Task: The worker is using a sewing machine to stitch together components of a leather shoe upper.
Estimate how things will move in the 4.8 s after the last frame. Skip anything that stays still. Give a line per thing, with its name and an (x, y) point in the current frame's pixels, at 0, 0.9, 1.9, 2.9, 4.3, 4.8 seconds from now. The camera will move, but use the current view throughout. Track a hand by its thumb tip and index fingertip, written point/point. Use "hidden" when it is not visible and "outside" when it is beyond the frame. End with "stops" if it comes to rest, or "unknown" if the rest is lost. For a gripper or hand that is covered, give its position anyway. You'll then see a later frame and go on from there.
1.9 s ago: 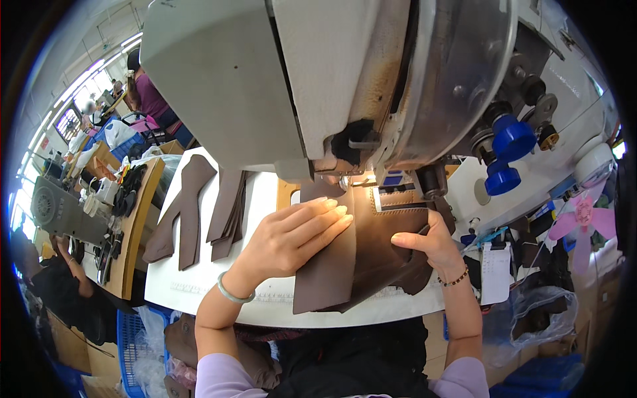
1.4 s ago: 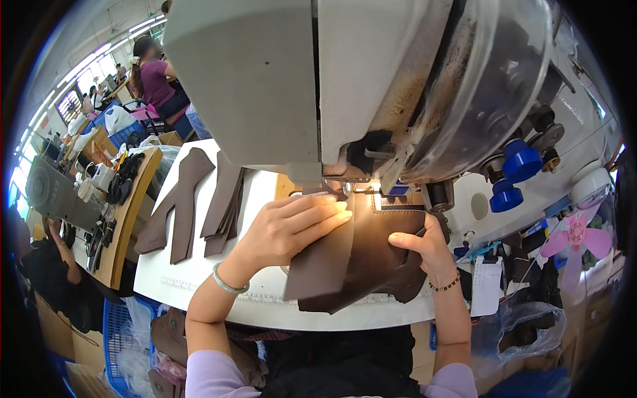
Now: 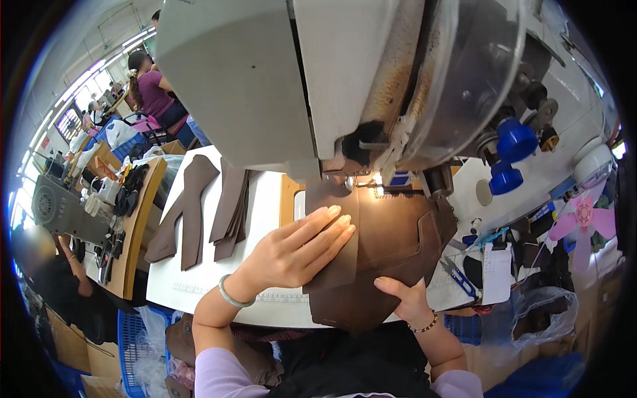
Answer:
brown leather shoe upper: (370, 249) (369, 242) (368, 242) (370, 235) stops
left hand: (329, 245)/(345, 226) (325, 239)/(345, 212) (322, 246)/(343, 231) (323, 247)/(343, 229) (322, 232)/(345, 219) (322, 236)/(344, 219)
right hand: (375, 283)/(378, 255) (381, 261)/(380, 232) (381, 255)/(376, 229) (383, 247)/(379, 227) (384, 222)/(382, 213) (383, 222)/(382, 210)

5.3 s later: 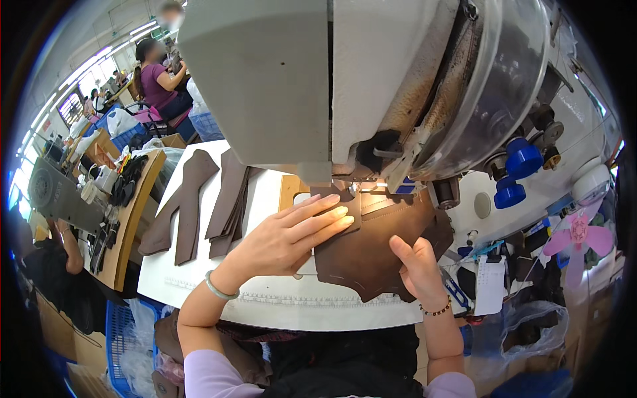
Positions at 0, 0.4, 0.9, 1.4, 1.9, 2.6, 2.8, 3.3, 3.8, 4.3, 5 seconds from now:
brown leather shoe upper: (370, 235) (371, 237) (370, 238) (372, 232) (369, 233) (358, 232) stops
left hand: (313, 246)/(345, 222) (321, 231)/(347, 219) (318, 230)/(346, 216) (319, 228)/(348, 214) (316, 221)/(347, 209) (320, 221)/(345, 213) (317, 223)/(344, 214) (315, 227)/(343, 215) (318, 231)/(344, 216) (311, 226)/(342, 211) (329, 225)/(341, 212)
right hand: (388, 241)/(375, 243) (413, 232)/(416, 263) (402, 228)/(386, 251) (442, 183)/(430, 211) (424, 170)/(425, 196) (383, 244)/(374, 227) (383, 247)/(376, 232) (381, 249)/(372, 233) (377, 252)/(368, 236) stops

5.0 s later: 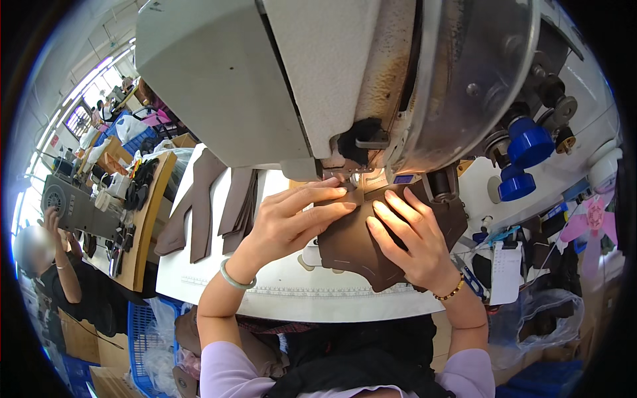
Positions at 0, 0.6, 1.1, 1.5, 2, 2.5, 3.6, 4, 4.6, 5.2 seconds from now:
brown leather shoe upper: (362, 221) (364, 223) (365, 217) (364, 217) (365, 215) (364, 207) (360, 202) (361, 203) (364, 202) (370, 197)
left hand: (334, 217)/(345, 203) (327, 225)/(351, 209) (324, 226)/(350, 209) (325, 223)/(353, 205) (324, 215)/(350, 199) (319, 215)/(349, 194) (322, 213)/(349, 187) (322, 214)/(345, 187) (323, 212)/(334, 185) (339, 215)/(358, 199)
right hand: (382, 240)/(375, 222) (382, 241)/(375, 223) (380, 250)/(369, 230) (380, 249)/(369, 230) (379, 245)/(368, 225) (381, 239)/(368, 217) (382, 229)/(368, 207) (383, 227)/(370, 206) (391, 237)/(374, 219) (446, 204)/(433, 188)

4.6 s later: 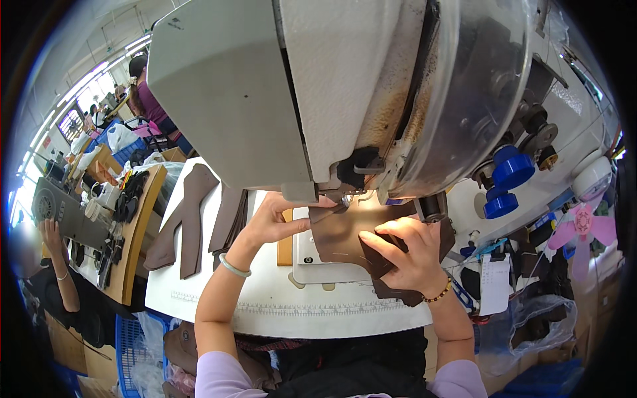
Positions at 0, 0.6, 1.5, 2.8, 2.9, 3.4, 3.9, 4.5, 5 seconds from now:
left hand: (314, 230)/(325, 204) (330, 234)/(349, 218) (308, 231)/(336, 213) (304, 215)/(323, 210) (306, 215)/(323, 211) (306, 213)/(321, 210) (302, 217)/(323, 210) (305, 213)/(323, 209) (310, 213)/(328, 207)
right hand: (381, 254)/(365, 237) (434, 221)/(422, 207) (611, 166)/(609, 157) (606, 172)/(602, 163) (605, 173)/(602, 164) (605, 176)/(601, 167) (606, 177)/(602, 169) (609, 181)/(604, 174) (616, 184)/(607, 175)

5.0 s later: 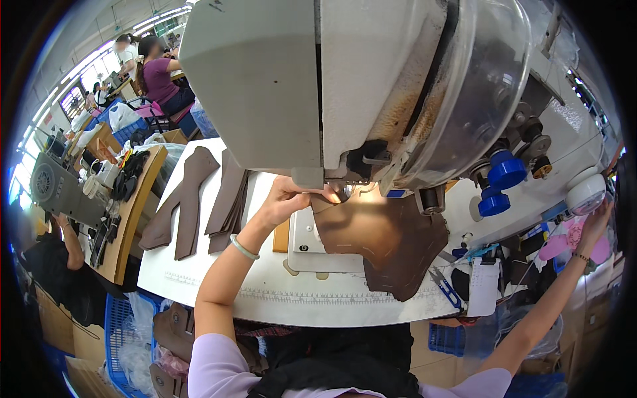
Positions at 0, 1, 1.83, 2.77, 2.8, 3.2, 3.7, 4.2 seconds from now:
left hand: (311, 201)/(328, 197) (333, 226)/(352, 205) (331, 227)/(351, 205) (335, 224)/(350, 207) (335, 224)/(350, 207) (336, 224)/(349, 206) (327, 227)/(341, 212) (329, 226)/(345, 215)
right hand: (612, 205)/(604, 195) (603, 185)/(596, 176) (603, 187)/(597, 178) (417, 185)/(406, 211) (411, 178)/(402, 202) (401, 205)/(398, 202) (373, 235)/(371, 227) (376, 233)/(373, 229)

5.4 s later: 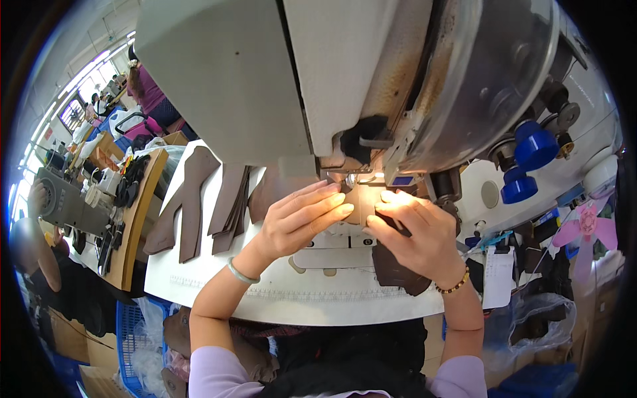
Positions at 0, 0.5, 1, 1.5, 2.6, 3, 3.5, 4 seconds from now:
brown leather shoe upper: (358, 197) (357, 195) (360, 198) (360, 196) (359, 189) (360, 185) (359, 180) (268, 180)
left hand: (332, 217)/(346, 205) (330, 215)/(344, 205) (331, 214)/(344, 207) (330, 217)/(344, 207) (337, 214)/(335, 189) (337, 213)/(334, 187) (337, 211)/(336, 184) (276, 180)/(312, 177)
right hand: (383, 228)/(378, 220) (376, 229)/(378, 220) (375, 228)/(376, 219) (377, 219)/(384, 212) (395, 202)/(397, 202) (396, 199)/(398, 200) (392, 198)/(393, 191) (400, 187)/(398, 180)

